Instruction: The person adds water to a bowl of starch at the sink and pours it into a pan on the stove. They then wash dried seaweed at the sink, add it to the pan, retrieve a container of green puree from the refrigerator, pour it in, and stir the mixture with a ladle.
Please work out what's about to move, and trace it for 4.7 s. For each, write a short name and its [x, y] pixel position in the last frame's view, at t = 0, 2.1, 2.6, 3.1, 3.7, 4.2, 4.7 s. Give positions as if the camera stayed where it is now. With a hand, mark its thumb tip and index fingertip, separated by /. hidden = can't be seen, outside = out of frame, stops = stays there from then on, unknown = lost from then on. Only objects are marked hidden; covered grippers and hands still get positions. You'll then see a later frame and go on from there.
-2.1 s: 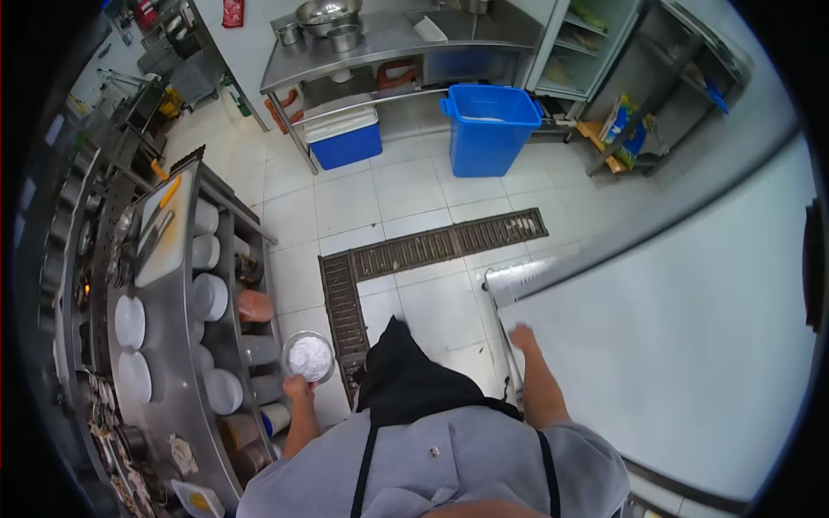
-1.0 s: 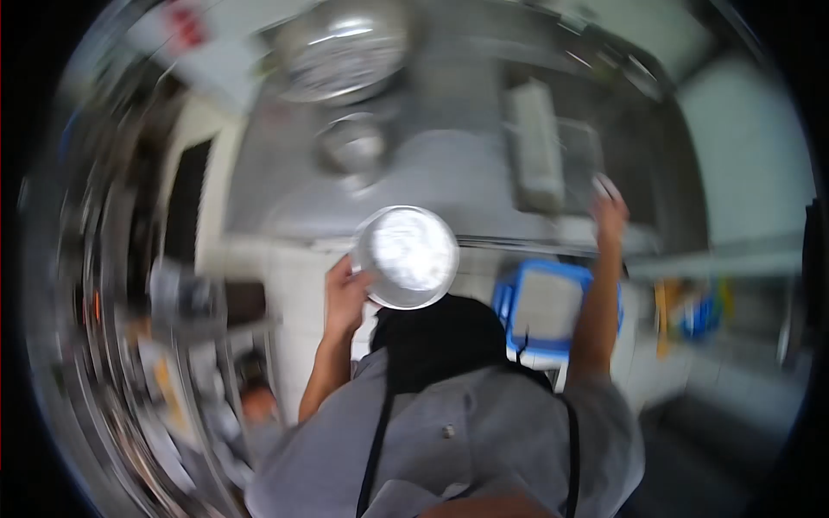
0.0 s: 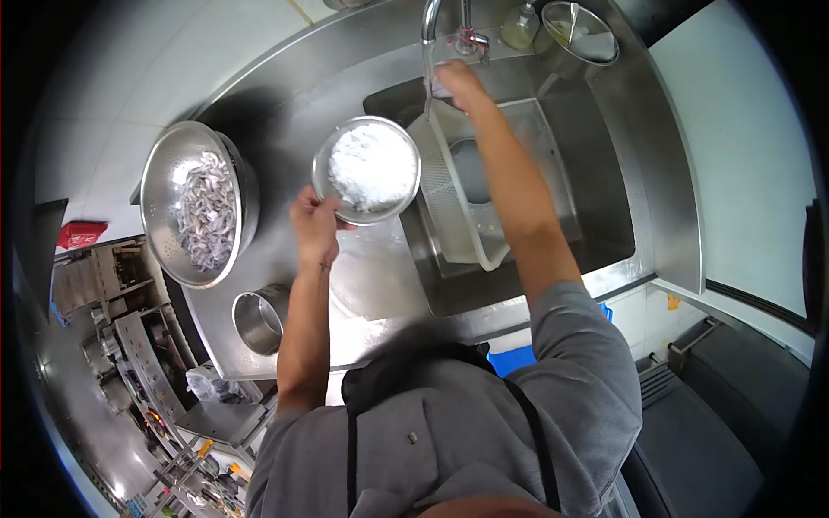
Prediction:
small steel bowl of white starch: [368, 170] [409, 112] [418, 105] [415, 105] [393, 119] [291, 250] [246, 401]
chrome faucet handle: [470, 44] [470, 44] [470, 44] [470, 44] [470, 44] [468, 37] [453, 66]
left hand: [337, 198]/[338, 193] [387, 116]/[387, 112] [388, 123]/[386, 116] [386, 126]/[382, 120] [363, 148]/[358, 142] [272, 288]/[268, 289] [248, 425]/[244, 422]
right hand: [431, 69]/[429, 70] [562, 176]/[561, 170] [562, 190]/[558, 187] [550, 187]/[545, 185] [467, 114]/[465, 110] [465, 51]/[472, 49] [481, 52]/[479, 52]

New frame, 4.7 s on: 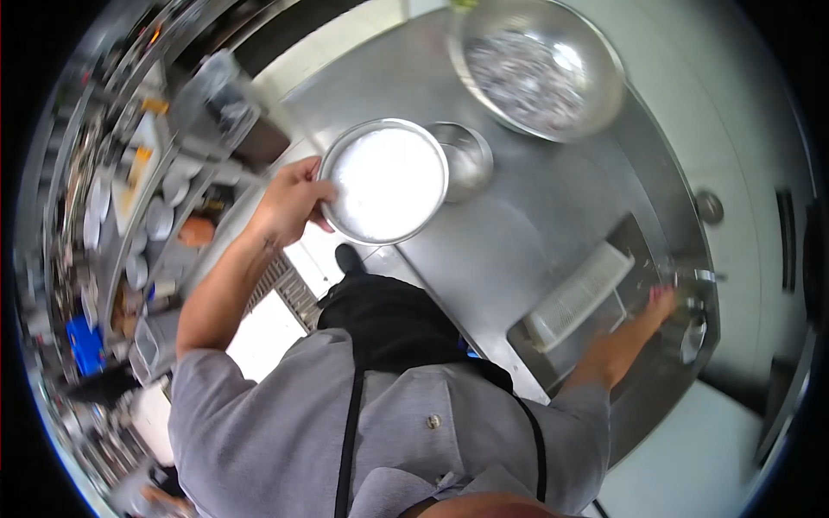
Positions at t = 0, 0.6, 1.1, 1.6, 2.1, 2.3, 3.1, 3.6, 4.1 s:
small steel bowl of white starch: [383, 181] [204, 91] [198, 42] [181, 28] [151, 44] [134, 58] [92, 109] [95, 124] [96, 119]
left hand: [331, 189]/[334, 180] [182, 106]/[183, 103] [187, 55]/[186, 54] [176, 37]/[176, 37] [150, 49]/[149, 50] [134, 62]/[133, 65] [93, 113]/[92, 115] [96, 128]/[95, 130] [95, 124]/[97, 126]
right hand: [668, 286]/[665, 282] [559, 271]/[560, 274] outside [324, 7]/[327, 9] outside outside [179, 27]/[180, 28] [170, 33]/[171, 33] [149, 32]/[153, 28]

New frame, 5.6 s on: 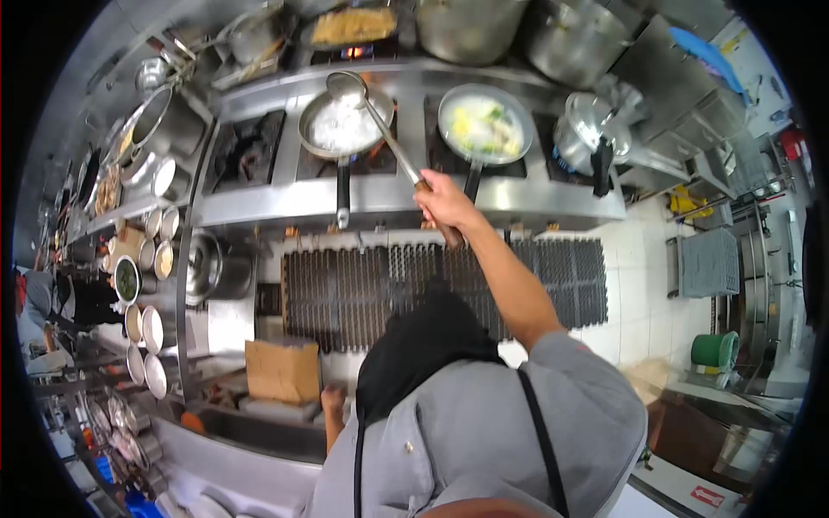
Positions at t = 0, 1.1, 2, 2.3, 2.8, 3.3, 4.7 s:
long steel ladle with wooden handle: [391, 146] [526, 12] [545, 167] [554, 166] [561, 158] [545, 173] [542, 154]
left hand: [344, 388]/[338, 382] [387, 305]/[386, 304] [479, 191]/[476, 196] [480, 191]/[477, 195] [479, 190]/[476, 197] [478, 192]/[476, 201] [412, 229]/[416, 237]
right hand: [418, 193]/[415, 179] [538, 36]/[543, 33] [563, 200]/[562, 195] [580, 183]/[566, 183] [581, 203]/[578, 191] [573, 222]/[568, 208] [559, 182]/[556, 168]

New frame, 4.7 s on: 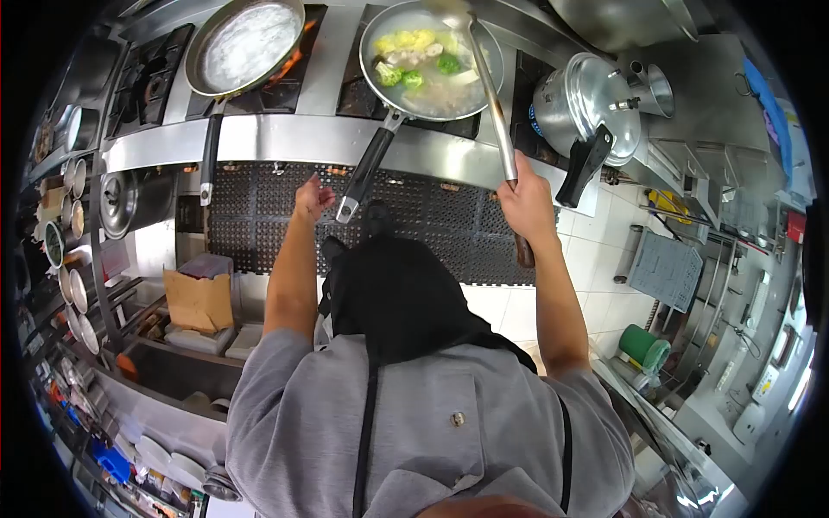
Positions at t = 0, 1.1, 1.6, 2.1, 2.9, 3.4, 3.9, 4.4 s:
long steel ladle with wooden handle: [499, 127] [528, 128] [529, 129] [504, 148] [196, 438] [128, 465] [135, 498] [128, 501]
gray frying pan with black handle: [431, 60] [435, 57] [433, 75] [304, 188] [158, 452] [153, 496] outside outside
left hand: [316, 173]/[323, 180] [347, 157]/[364, 172] [396, 206]/[386, 203] [335, 319]/[322, 316] [236, 440]/[236, 439] [196, 464]/[200, 464] [190, 493]/[195, 494] [185, 498]/[189, 499]
right hand: [505, 183]/[511, 157] [542, 221]/[549, 189] [552, 216]/[556, 184] [564, 242]/[562, 195] [212, 451]/[215, 439] [110, 461]/[123, 457] [121, 492]/[133, 495] [118, 497]/[126, 496]

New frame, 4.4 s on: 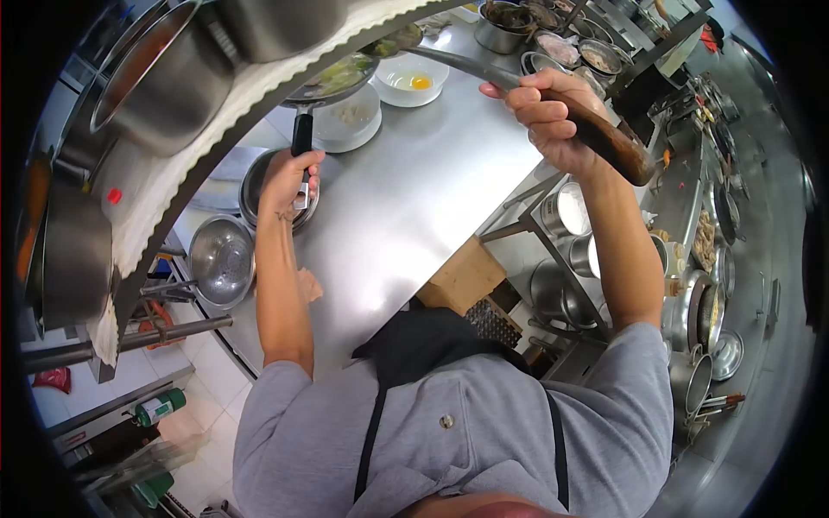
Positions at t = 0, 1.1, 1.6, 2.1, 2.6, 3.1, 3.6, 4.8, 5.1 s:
long steel ladle with wooden handle: [486, 75] [492, 82] [483, 82] [491, 85] [478, 101] [494, 119] [529, 320] outside outside
gray frying pan with black handle: [326, 74] [419, 36] [432, 31] [443, 31] [445, 27] [476, 45] [552, 265] [614, 470] [614, 467]
left hand: [322, 152]/[314, 160] [349, 116]/[342, 126] [348, 112]/[339, 120] [341, 101]/[333, 106] [337, 97]/[327, 98] [353, 115]/[344, 116] [429, 316]/[425, 306] [592, 426]/[579, 427] [512, 402]/[501, 407]
right hand: [529, 78]/[494, 89] [498, 82]/[489, 91] [486, 83]/[498, 93] [492, 92]/[500, 101] [484, 133]/[488, 134] [500, 161]/[489, 145] [494, 392]/[497, 386] outside outside

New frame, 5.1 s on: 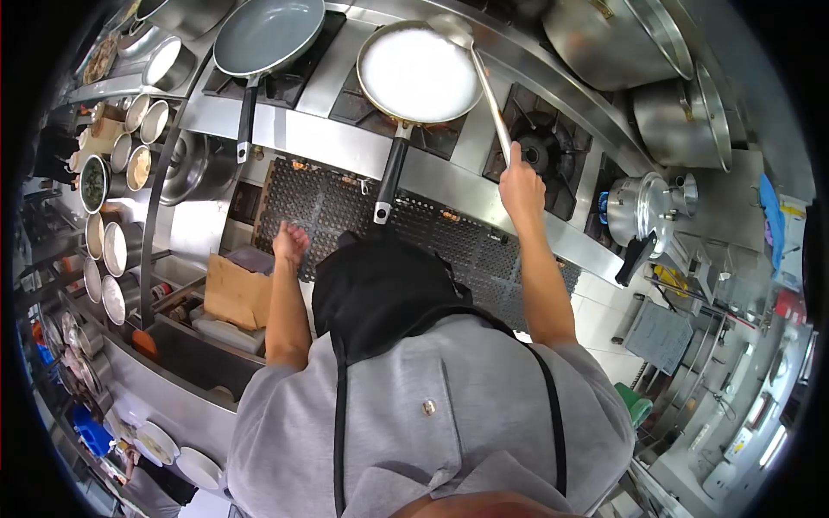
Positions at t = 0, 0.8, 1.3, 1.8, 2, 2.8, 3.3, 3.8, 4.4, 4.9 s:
long steel ladle with wooden handle: [492, 110] [466, 144] [431, 164] [468, 138] [449, 143] [460, 155] [440, 141] [484, 153] [466, 141] [210, 58]
brass stove burner knob: [365, 185] [349, 181] [350, 182] [351, 182] [352, 178] [355, 178] [354, 180] [354, 180] [354, 180] hidden
left hand: [281, 216]/[294, 224] [349, 176]/[354, 178] [352, 179]/[347, 177] [345, 177]/[345, 178] [347, 173]/[353, 178] [348, 175]/[353, 176] [340, 183]/[353, 187] [265, 252]/[272, 259] [186, 181]/[190, 183] [141, 84]/[148, 86]
right hand: [507, 173]/[516, 147] [473, 196]/[482, 173] [459, 197]/[446, 186] [472, 190]/[485, 165] [456, 191]/[467, 169] [470, 207]/[477, 186] [446, 186]/[452, 168] [505, 211]/[502, 181] [478, 203]/[479, 186] [212, 116]/[228, 100]

